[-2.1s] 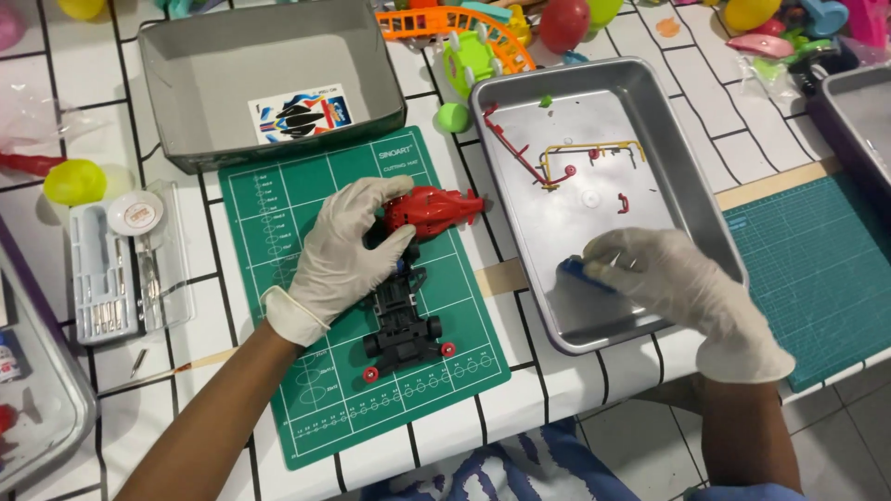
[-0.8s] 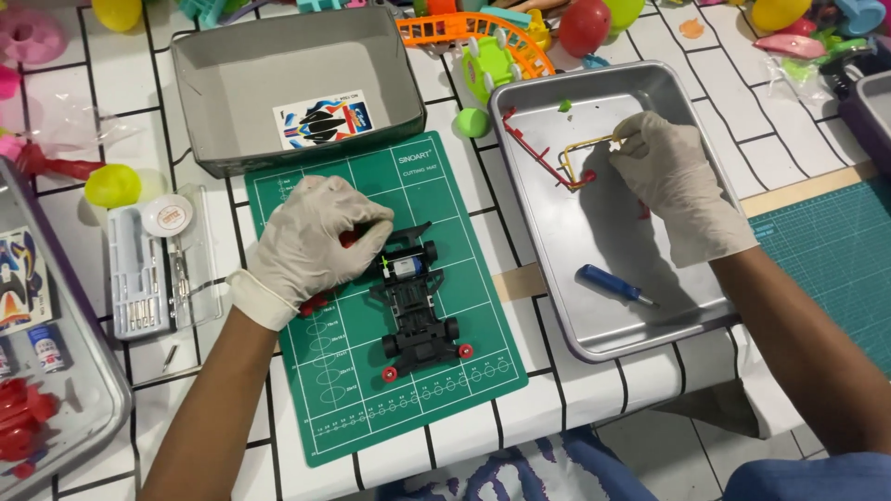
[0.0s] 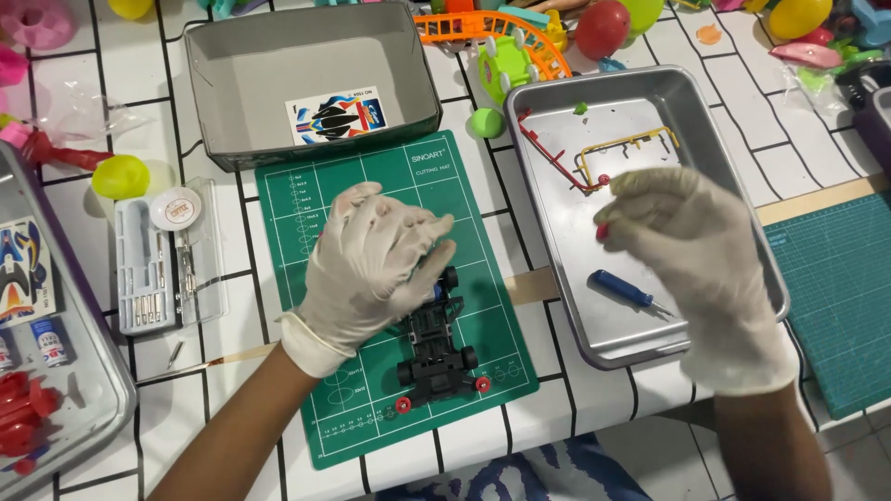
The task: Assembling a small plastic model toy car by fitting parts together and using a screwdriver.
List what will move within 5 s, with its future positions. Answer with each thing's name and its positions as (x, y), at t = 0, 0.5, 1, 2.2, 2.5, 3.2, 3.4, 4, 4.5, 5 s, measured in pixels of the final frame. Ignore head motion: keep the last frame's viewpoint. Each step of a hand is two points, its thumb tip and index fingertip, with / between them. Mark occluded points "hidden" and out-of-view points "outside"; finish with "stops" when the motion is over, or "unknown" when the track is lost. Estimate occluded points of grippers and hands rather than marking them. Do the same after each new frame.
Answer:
small red roller wheel: (603, 231) (490, 281) (474, 267) (477, 285) stops
left hand: (455, 237)/(446, 220) (487, 281)/(489, 280) (470, 258)/(466, 260) (463, 354)/(436, 291) (468, 354)/(436, 289) (474, 353)/(446, 280) (473, 354)/(451, 277) stops
right hand: (607, 228)/(619, 188) (491, 286)/(509, 259) (465, 271)/(493, 234) (474, 292)/(479, 273) (472, 289)/(477, 272) (489, 311)/(490, 289) (498, 314)/(493, 287) (530, 335)/(500, 295) (527, 329)/(505, 277) (528, 335)/(507, 266)

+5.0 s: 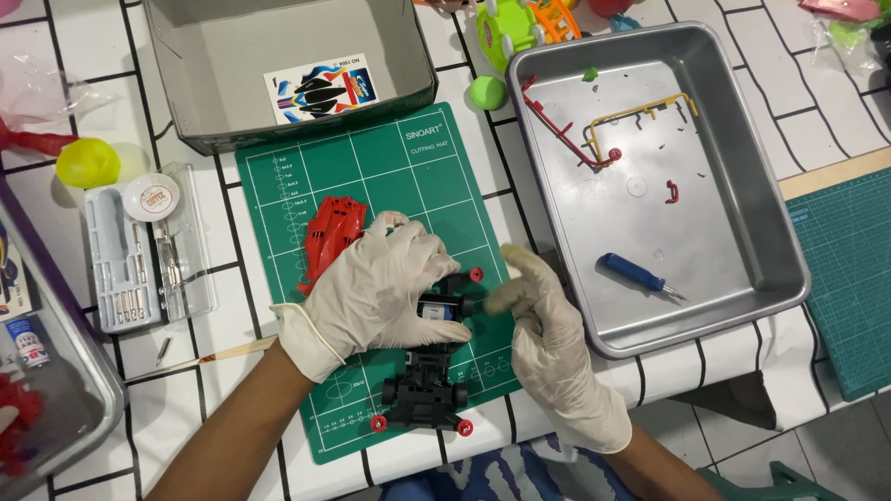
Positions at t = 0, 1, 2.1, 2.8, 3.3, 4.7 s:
small red roller wheel: (476, 274) (450, 280) (485, 251) (474, 269) stops
left hand: (473, 347)/(452, 263) (472, 347)/(449, 261) (447, 319)/(430, 252) (444, 325)/(428, 250) (443, 318)/(437, 248) (463, 332)/(442, 234)
right hand: (532, 326)/(509, 255) (532, 320)/(498, 289) (488, 254)/(501, 202) (473, 272)/(473, 247) (494, 282)/(487, 238) (698, 160)/(681, 127)

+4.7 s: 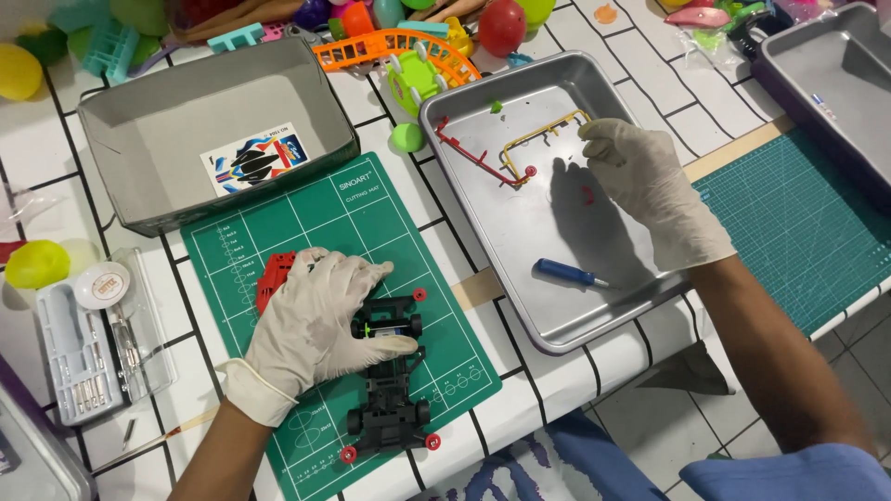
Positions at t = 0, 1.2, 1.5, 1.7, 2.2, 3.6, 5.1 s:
small red roller wheel: (419, 295) (419, 295) (419, 295) (419, 295) (419, 295) hidden (397, 299)
left hand: (418, 354)/(386, 267) (416, 354)/(387, 271) (418, 362)/(384, 265) (422, 362)/(380, 270) (421, 362)/(378, 276) (422, 364)/(373, 295) (422, 363)/(370, 294)
right hand: (601, 163)/(580, 138) (574, 162)/(562, 128) (505, 205)/(491, 176) (448, 280)/(414, 255) (428, 292)/(408, 279) (423, 294)/(407, 293) (430, 293)/(408, 285)

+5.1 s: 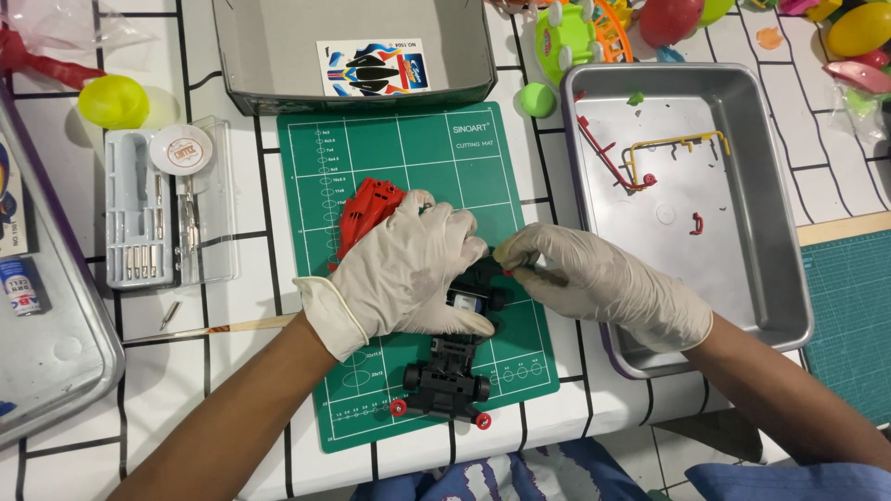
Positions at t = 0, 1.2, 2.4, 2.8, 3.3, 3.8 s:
black toy car chassis: (454, 347) (450, 349) (431, 331) (439, 345) stops
small red roller wheel: (508, 270) (477, 260) stops
left hand: (495, 341)/(457, 252) (489, 344)/(463, 256) (463, 322)/(439, 236) (481, 338)/(448, 251) stops
right hand: (523, 272)/(507, 258) (524, 265)/(510, 258) (496, 280)/(495, 276) (505, 255)/(497, 253) (503, 261)/(501, 256) (502, 263)/(502, 266)

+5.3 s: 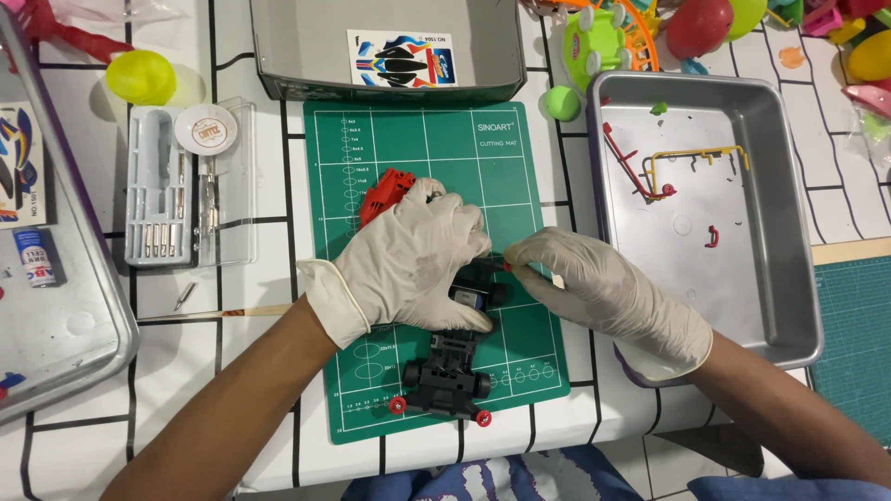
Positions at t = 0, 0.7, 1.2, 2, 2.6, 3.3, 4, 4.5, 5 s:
small red roller wheel: (508, 266) (510, 265) (509, 266) (510, 266) (510, 266) (508, 266) (510, 266) (518, 264) (527, 262)
right hand: (517, 264)/(512, 261) (513, 266)/(506, 256) (522, 264)/(510, 257) (519, 258)/(505, 255) (519, 264)/(509, 252) (516, 264)/(506, 254) (519, 262)/(502, 255) (517, 262)/(501, 256) (585, 262)/(580, 236)

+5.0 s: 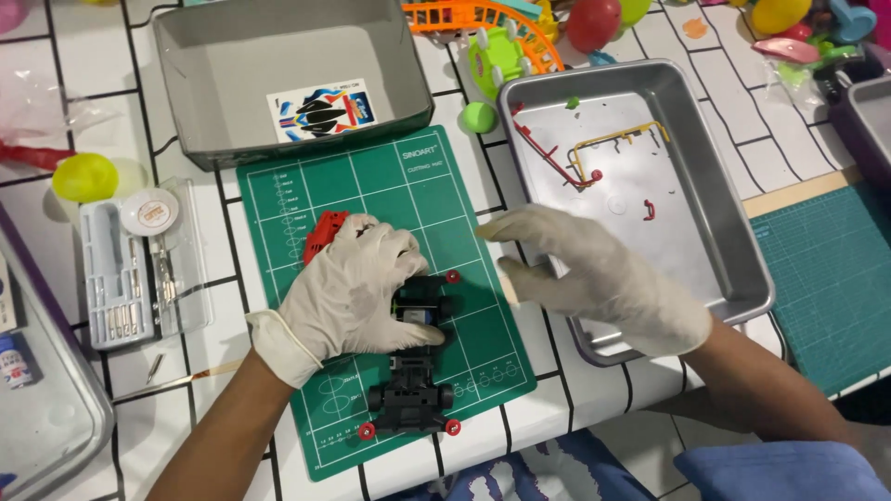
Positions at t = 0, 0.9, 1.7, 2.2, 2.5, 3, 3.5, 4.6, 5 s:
blue-handled screwdriver: hidden (529, 223) (467, 235) (468, 239) (475, 233) (471, 236) (469, 245) (494, 208) (486, 208)
left hand: (446, 349)/(418, 270) (449, 333)/(431, 276) (451, 337)/(421, 289) (452, 342)/(423, 286) (445, 336)/(419, 286) (447, 334)/(423, 286) (445, 337)/(425, 283) (412, 237)/(405, 207) (418, 244)/(411, 226)
right hand: (505, 264)/(488, 243) (525, 230)/(509, 200) (453, 239)/(449, 232) (456, 242)/(453, 236) (467, 240)/(459, 230) (458, 243)/(453, 236) (451, 263)/(448, 231) (467, 217)/(459, 198) (470, 257)/(455, 245)

